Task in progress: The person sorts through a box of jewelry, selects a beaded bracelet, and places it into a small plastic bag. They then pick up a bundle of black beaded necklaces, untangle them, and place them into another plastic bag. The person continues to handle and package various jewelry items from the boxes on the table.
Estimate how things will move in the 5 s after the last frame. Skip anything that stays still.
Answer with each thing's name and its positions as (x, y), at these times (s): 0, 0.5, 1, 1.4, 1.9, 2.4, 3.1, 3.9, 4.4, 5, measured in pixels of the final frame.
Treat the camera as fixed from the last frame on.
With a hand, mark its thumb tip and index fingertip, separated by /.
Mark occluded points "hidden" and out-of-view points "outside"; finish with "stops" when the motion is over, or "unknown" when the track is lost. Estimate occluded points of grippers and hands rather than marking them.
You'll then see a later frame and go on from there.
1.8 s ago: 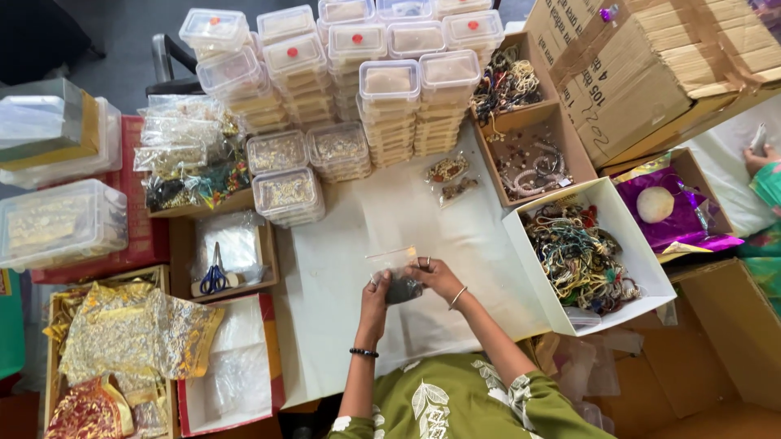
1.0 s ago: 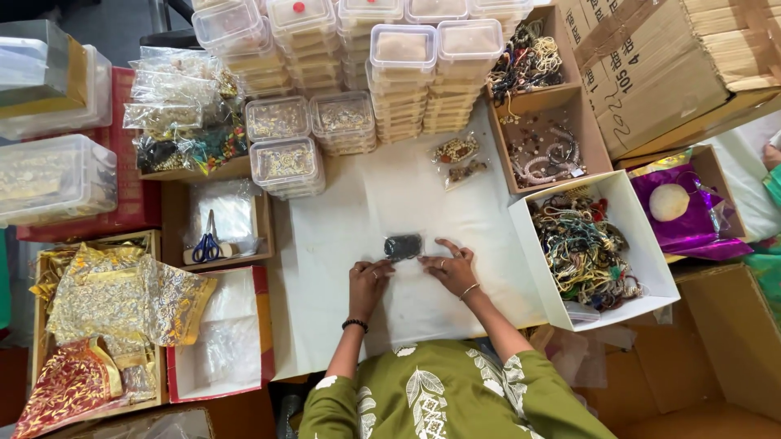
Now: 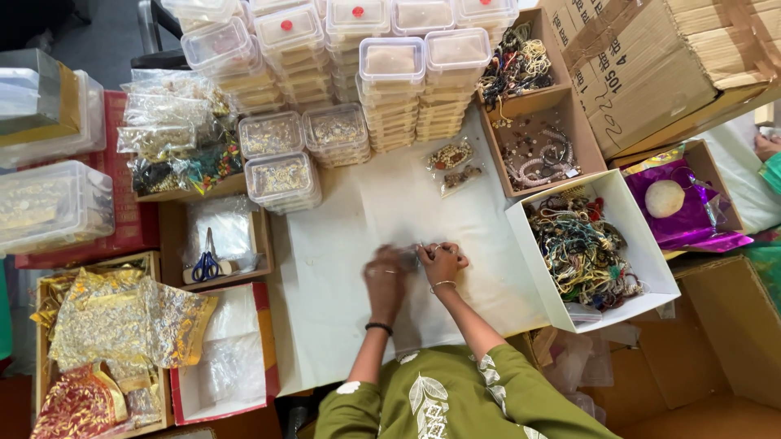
small plastic packet of black beads: (408, 257) (414, 251) (406, 259) (407, 200) (405, 168) (399, 176) stops
black beaded necklace bundle: hidden hidden hidden hidden hidden hidden hidden hidden (496, 112) (496, 85)
left hand: (396, 265)/(390, 252) (410, 265)/(405, 244) (397, 258)/(403, 251) (404, 213)/(406, 194) (401, 180)/(399, 172) (408, 220)/(396, 203) (401, 312)/(399, 296) (459, 285)/(458, 273) stops
right hand: (417, 247)/(424, 252) (470, 251)/(475, 242) (479, 252)/(484, 240) (479, 254)/(484, 241) (481, 254)/(487, 241) (481, 255)/(487, 241) (498, 215)/(502, 207) (505, 102)/(498, 89) (501, 110)/(499, 105) (500, 80)/(509, 80)

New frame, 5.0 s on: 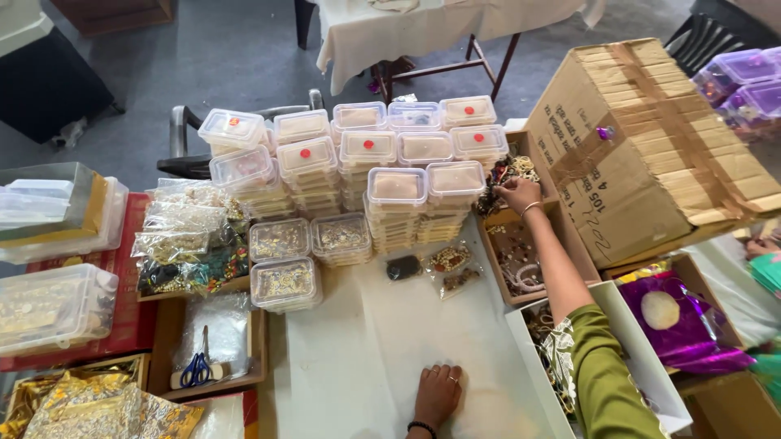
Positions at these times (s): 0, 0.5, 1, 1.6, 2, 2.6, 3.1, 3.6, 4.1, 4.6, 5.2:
black beaded necklace bundle: (492, 191) (499, 228) (427, 342) (408, 367) (416, 376) (404, 367) (396, 356) (417, 389) (408, 385) (402, 380) (403, 366)
left hand: (456, 382)/(457, 371) (451, 362)/(452, 363) (404, 346)/(418, 344) (387, 374)/(379, 353) (395, 385)/(383, 358) (355, 376)/(353, 355) (349, 359)/(361, 343) (387, 383)/(402, 402) (387, 362)/(401, 374) (383, 361)/(405, 363) (396, 367)/(397, 365)
right hand: (495, 188)/(503, 188) (512, 207)/(522, 204) (475, 318)/(477, 321) (445, 349)/(448, 356) (440, 364)/(451, 357) (441, 352)/(449, 349) (423, 359)/(426, 352) (425, 352)/(429, 347) (412, 380)/(405, 369) (407, 387)/(391, 375) (415, 369)/(406, 353)

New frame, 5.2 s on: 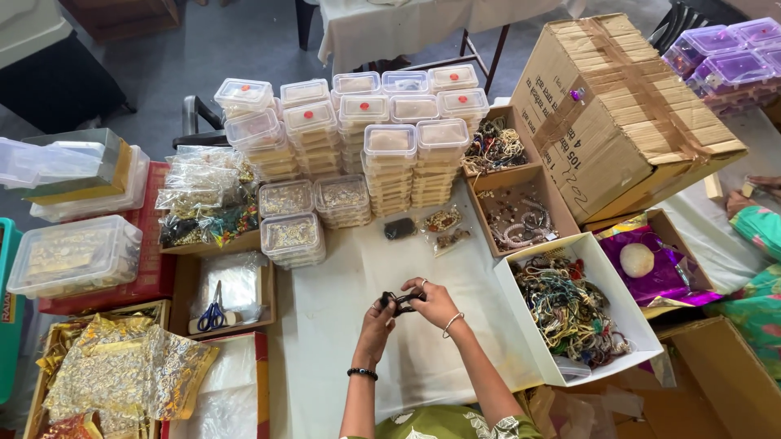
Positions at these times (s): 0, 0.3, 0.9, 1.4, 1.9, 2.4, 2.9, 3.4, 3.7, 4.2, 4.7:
black beaded necklace bundle: (402, 301) (389, 299) (403, 313) (393, 293) (408, 315) (409, 319) (409, 310) (416, 296) (421, 287) (393, 300) (441, 312)
left hand: (396, 303)/(397, 303) (356, 294)/(364, 294) (409, 305)/(411, 315) (361, 289)/(375, 276) (384, 293)/(390, 315) (373, 289)/(388, 324) (434, 317)/(419, 321) (427, 309)/(418, 317) (375, 286)/(394, 275) (383, 286)/(395, 269) (391, 298)/(376, 281)
right hand: (413, 301)/(404, 288) (414, 301)/(407, 289) (405, 313)/(402, 315) (423, 294)/(421, 288) (406, 311)/(396, 305) (404, 305)/(396, 299) (417, 300)/(399, 293) (425, 300)/(405, 294) (427, 276)/(412, 261) (402, 282)/(392, 266) (446, 295)/(428, 284)

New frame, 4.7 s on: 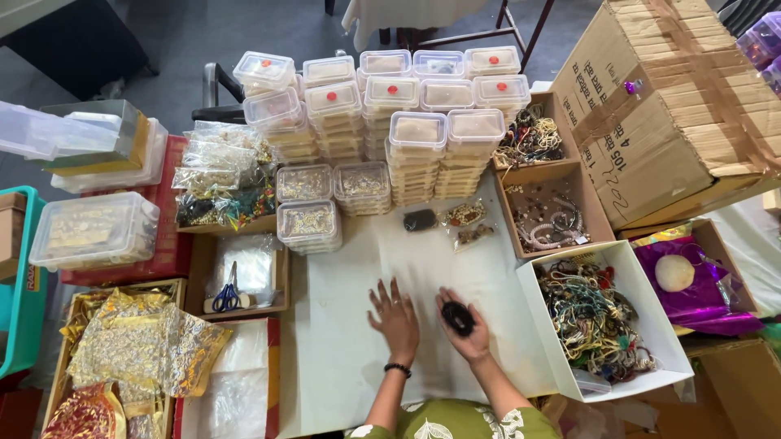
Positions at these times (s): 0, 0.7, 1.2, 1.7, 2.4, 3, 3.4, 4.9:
small clear plastic bag: hidden hidden hidden hidden hidden hidden (234, 343) (309, 319)
left hand: (407, 300)/(392, 282) (402, 320)/(394, 298) (371, 315)/(370, 300) (257, 346)/(250, 339) (259, 347)/(250, 340) (252, 343)/(244, 347) (244, 350)/(239, 344) (285, 319)/(289, 318)

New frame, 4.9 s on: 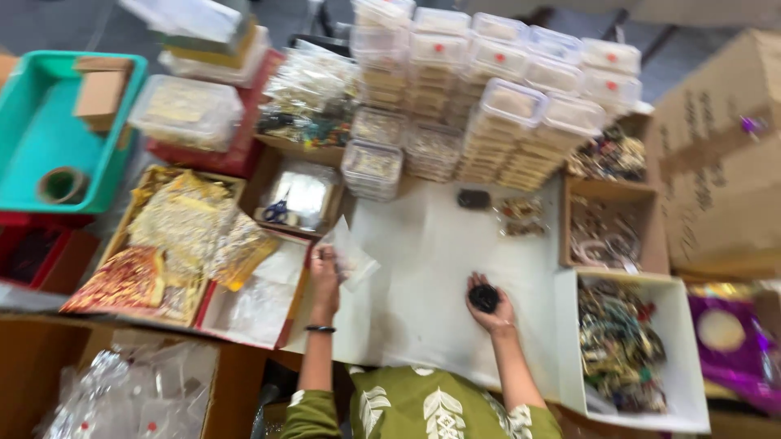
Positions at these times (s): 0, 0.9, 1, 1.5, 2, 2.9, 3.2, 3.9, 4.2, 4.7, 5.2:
black beaded necklace bundle: (483, 298) (492, 305) (495, 301) (646, 291) (447, 293) (450, 280) (448, 278) (452, 276) (448, 279) (447, 274) (567, 218)
small clear plastic bag: (347, 256) (388, 260) (387, 259) (388, 259) (409, 261) (412, 261) (418, 253) (436, 259) (437, 264) (452, 270) (578, 225)
left hand: (326, 248)/(329, 249) (387, 286)/(388, 272) (385, 284)/(387, 274) (387, 284)/(388, 282) (420, 279)/(422, 277) (425, 278)/(427, 274) (431, 268)/(431, 264) (440, 270)/(437, 266) (444, 277)/(441, 271) (439, 277)/(438, 274) (402, 262)/(414, 262)
right hand: (496, 286)/(482, 272) (509, 293)/(495, 278) (512, 292)/(499, 276) (681, 287)/(669, 263) (455, 275)/(434, 270) (458, 261)/(440, 259) (455, 258)/(440, 262) (465, 258)/(449, 263) (467, 266)/(453, 270) (464, 300)/(456, 287) (573, 241)/(587, 234)

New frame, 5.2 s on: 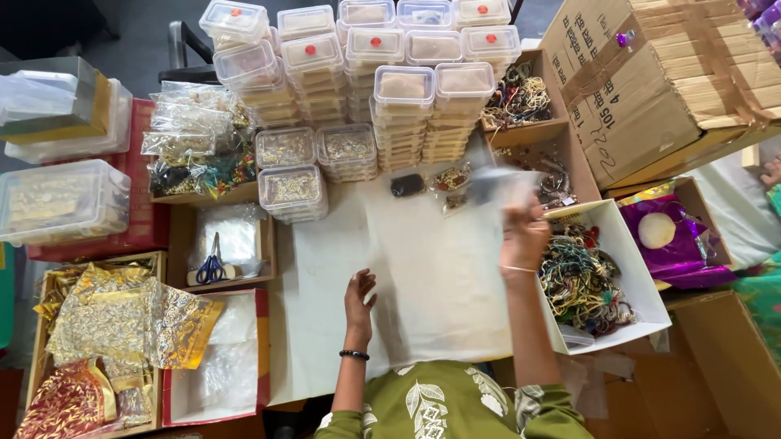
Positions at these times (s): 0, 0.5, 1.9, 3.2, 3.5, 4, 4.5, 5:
black beaded necklace bundle: (491, 188) (402, 297) (407, 299) (407, 271) (405, 255) (408, 273) (409, 281) (412, 269)
small clear plastic bag: (503, 191) (403, 302) (415, 313) (408, 277) (405, 259) (409, 281) (409, 279) (412, 268)
left hand: (356, 276)/(369, 270) (383, 278)/(407, 273) (400, 290)/(406, 292) (385, 297)/(392, 279) (390, 273)/(390, 266) (391, 301)/(396, 294) (392, 279)/(388, 278) (398, 288)/(395, 268)
right hand: (502, 209)/(514, 197) (419, 322)/(419, 321) (420, 295)/(422, 293) (428, 284)/(423, 275) (427, 267)/(421, 258) (429, 295)/(423, 291) (422, 272)/(427, 271) (427, 261)/(431, 258)

